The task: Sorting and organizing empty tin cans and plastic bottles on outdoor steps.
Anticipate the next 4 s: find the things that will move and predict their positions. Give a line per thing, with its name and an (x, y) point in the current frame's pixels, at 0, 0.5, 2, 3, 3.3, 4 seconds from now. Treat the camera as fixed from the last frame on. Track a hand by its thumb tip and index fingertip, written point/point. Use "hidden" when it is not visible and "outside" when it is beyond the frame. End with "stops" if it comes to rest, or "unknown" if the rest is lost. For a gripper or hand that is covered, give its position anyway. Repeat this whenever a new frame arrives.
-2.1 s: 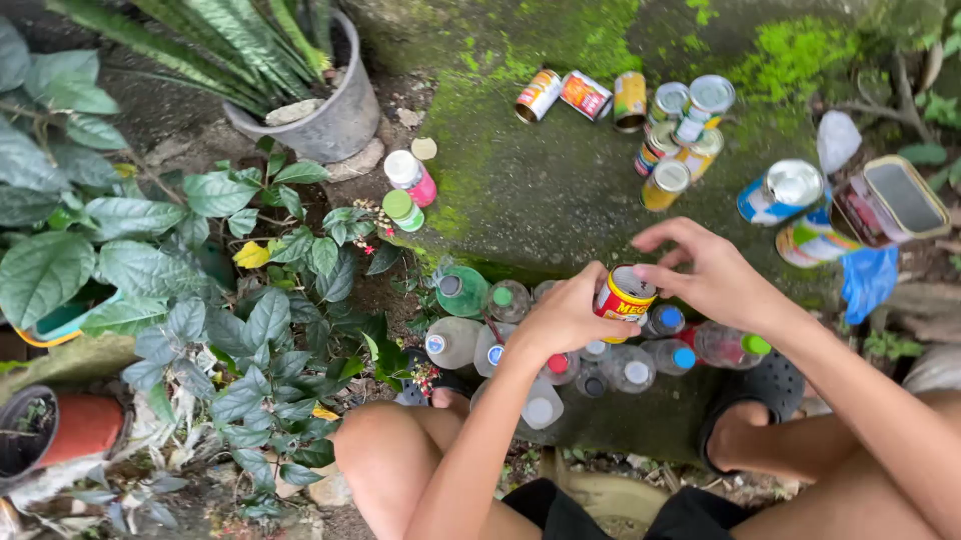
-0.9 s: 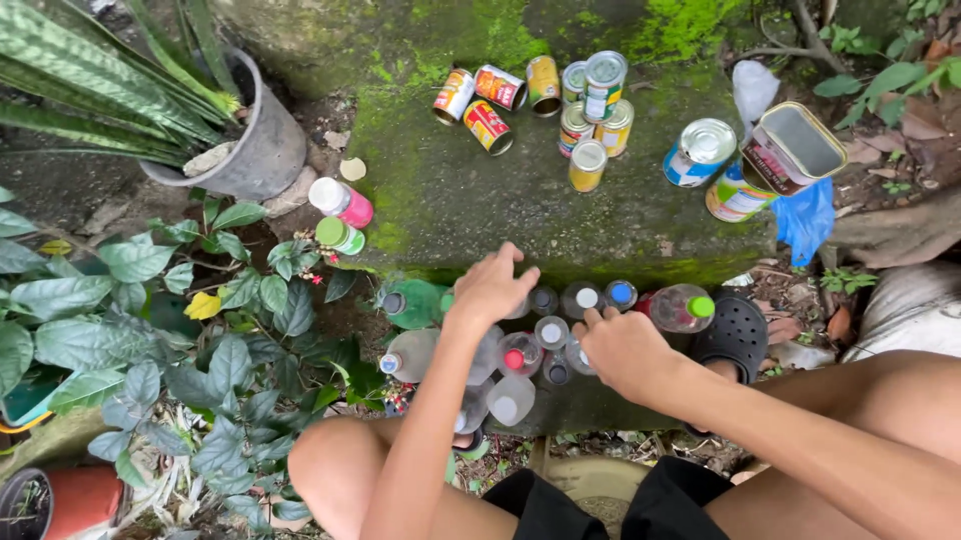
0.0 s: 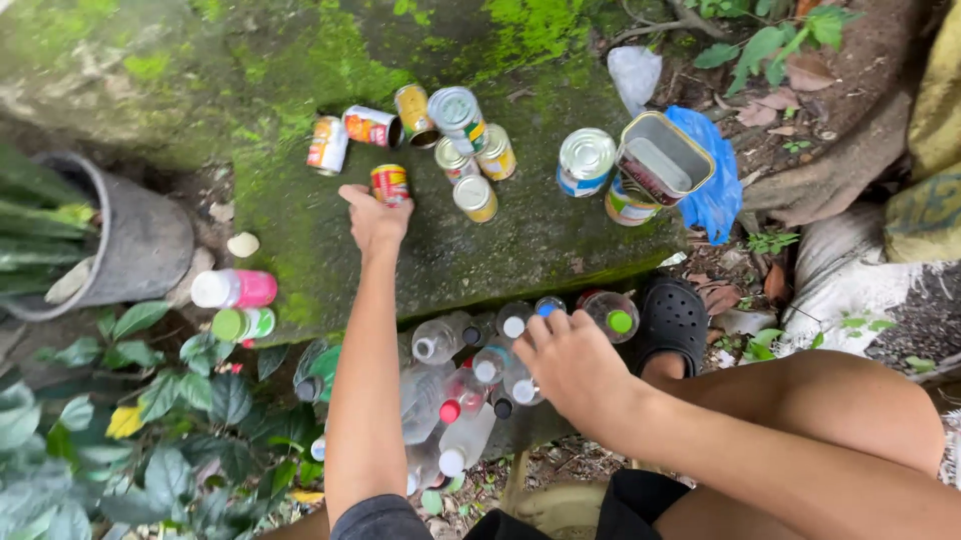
red and yellow Mega can: (390, 186) (462, 173) (465, 168) (546, 164) (574, 164) (574, 168)
plain yellow can: (475, 198) (475, 198) (491, 198) (571, 203) (595, 203) (595, 204)
left hand: (408, 202)/(360, 193) (484, 186)/(444, 160) (489, 190)/(450, 165) (568, 200)/(534, 176) (592, 200)/(561, 179) (592, 203)/(560, 180)
right hand: (564, 378)/(540, 346) (514, 407)/(497, 368) (529, 467)/(481, 419) (485, 455)/(476, 430) (489, 435)/(478, 412) (492, 467)/(479, 448)

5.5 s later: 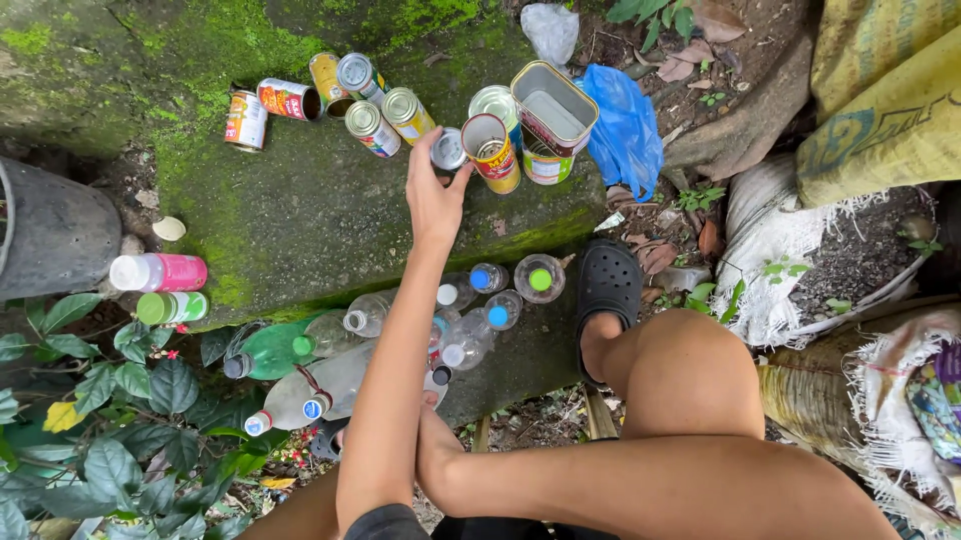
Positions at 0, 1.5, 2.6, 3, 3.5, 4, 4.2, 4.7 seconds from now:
red and yellow Mega can: (488, 145) (465, 185) (477, 194) (477, 194) (472, 191) (463, 208) (462, 203) (465, 189)
yellow and white can: (407, 116) (407, 116) (452, 105) stops
left hand: (469, 164)/(435, 126) (486, 199)/(435, 162) (441, 130)/(440, 77) (430, 130)/(448, 84) (489, 214)/(449, 189) (477, 223)/(442, 205) (478, 210)/(439, 193) (488, 200)/(434, 169)
right hand: (439, 453)/(415, 433) (458, 459)/(428, 436) (447, 453)/(404, 396) (446, 441)/(399, 389) (459, 445)/(424, 424) (444, 461)/(412, 440) (447, 457)/(420, 440) (447, 442)/(430, 428)

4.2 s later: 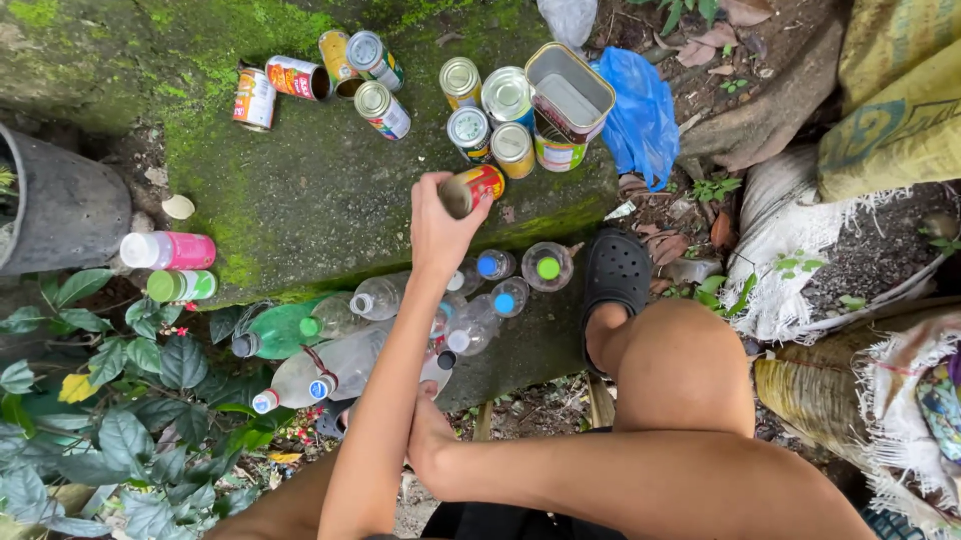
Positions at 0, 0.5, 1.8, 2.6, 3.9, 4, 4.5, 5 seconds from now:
red and yellow Mega can: (471, 189) (475, 175) (484, 174) (484, 174) (395, 251) (374, 273) (375, 343) (101, 165)
red, white and blue can: (381, 110) (381, 110) (427, 106) (445, 131) stops
left hand: (488, 197)/(448, 179) (499, 186)/(444, 154) (434, 126)/(421, 124) (373, 228)/(359, 210) (396, 321)/(333, 255) (391, 314)/(332, 260) (353, 374)/(326, 331) (228, 343)/(188, 341)
right hand: (450, 445)/(423, 427) (451, 430)/(434, 416) (442, 430)/(410, 400) (458, 380)/(436, 356) (417, 267)/(413, 250) (364, 302)/(360, 285) (338, 322)/(341, 314) (301, 333)/(297, 328)

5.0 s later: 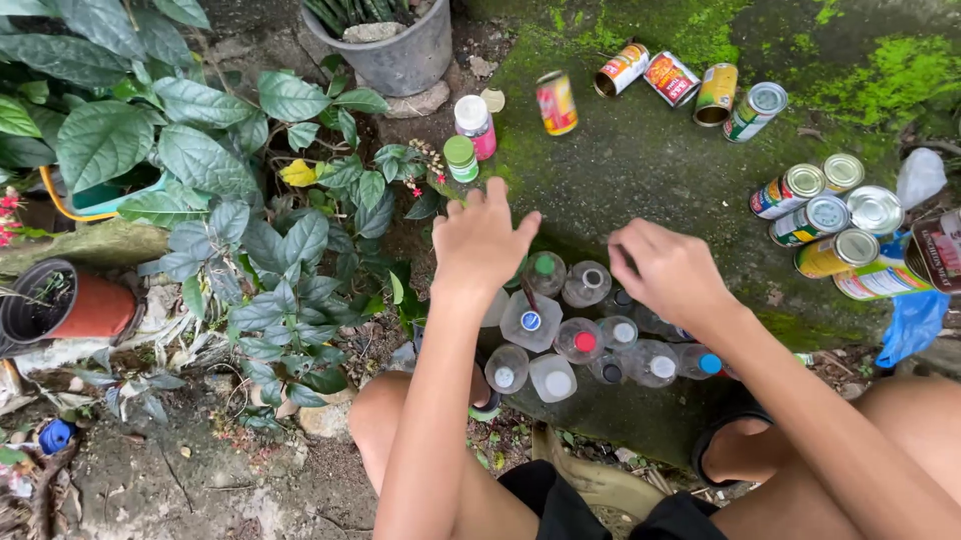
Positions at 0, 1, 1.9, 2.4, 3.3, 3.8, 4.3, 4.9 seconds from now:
green and white can with silver end: (754, 111) (754, 111) (754, 111) (749, 104) (751, 247) (779, 246) (775, 252) (771, 258)
left hand: (539, 218)/(497, 193) (583, 250)/(551, 213) (578, 291)/(598, 241) (629, 289)/(621, 244) (634, 302)/(615, 267) (640, 303)/(615, 269) (653, 325)/(630, 292) (634, 313)/(622, 281)
right hand: (615, 254)/(620, 248) (600, 278)/(610, 272) (707, 183)/(711, 169) (726, 140)/(749, 89) (750, 252)/(758, 207) (781, 265)/(784, 204) (727, 237)/(739, 204) (698, 146)/(715, 99)

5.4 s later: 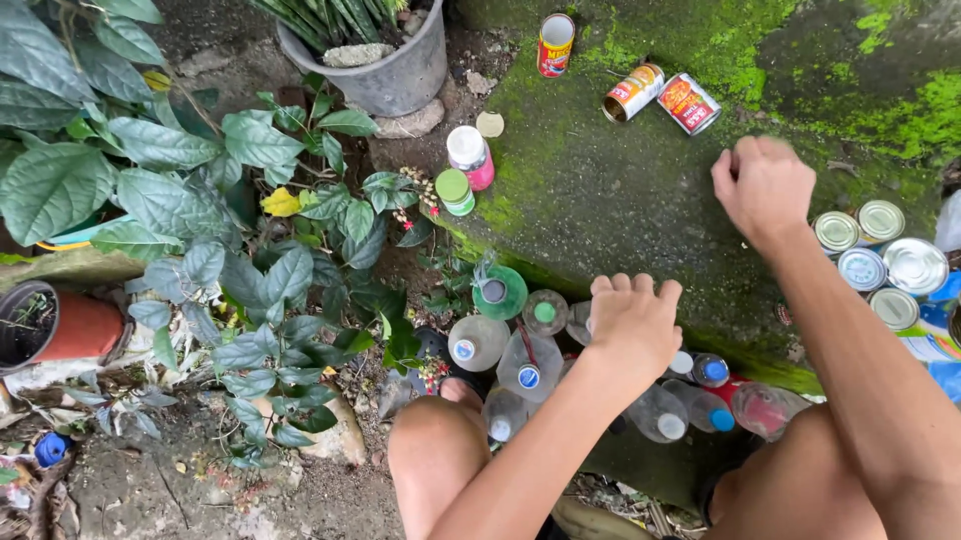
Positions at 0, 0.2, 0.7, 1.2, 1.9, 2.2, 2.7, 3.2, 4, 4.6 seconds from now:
yellow and green open can: (793, 147) (809, 158) (760, 161) (713, 165) (785, 259) (781, 259) (770, 256) hidden hidden (815, 256)
red and orange 555 can: (688, 104) (688, 104) (688, 104) (688, 104) (688, 104) (688, 104) (688, 104) (688, 104) (686, 88) (695, 154)
left hand: (671, 332)/(659, 293) (665, 337)/(652, 298) (659, 341)/(649, 304) (659, 339)/(647, 300) (662, 349)/(655, 310) (661, 363)/(653, 324) (665, 363)/(653, 325) (668, 364)/(658, 324) (644, 363)/(629, 317) (688, 339)/(675, 302)
right hand: (728, 161)/(745, 174) (727, 226)/(758, 167) (738, 183)/(789, 130) (704, 196)/(746, 148) (780, 272)/(779, 222) (786, 274)/(782, 228) (774, 263)/(762, 230) (775, 256)/(755, 226) (686, 142)/(716, 60) (689, 184)/(729, 127)

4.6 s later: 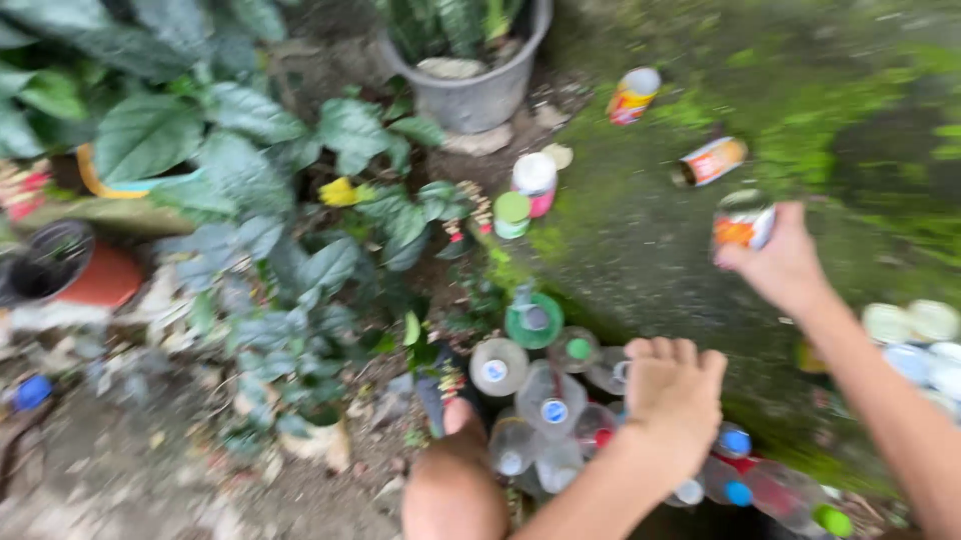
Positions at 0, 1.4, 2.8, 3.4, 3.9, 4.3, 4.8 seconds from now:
red and orange 555 can: (743, 225) outside outside outside outside outside outside
left hand: (705, 400)/(698, 361) (901, 501)/(905, 418) (879, 496)/(955, 438) (903, 506)/outside (944, 535)/outside (947, 530)/outside (929, 525)/(933, 449)
right hand: (720, 253)/(765, 209) (786, 484)/(899, 424) (821, 485)/outside (811, 488)/outside (793, 496)/(956, 479) (805, 497)/outside (797, 504)/(947, 484)

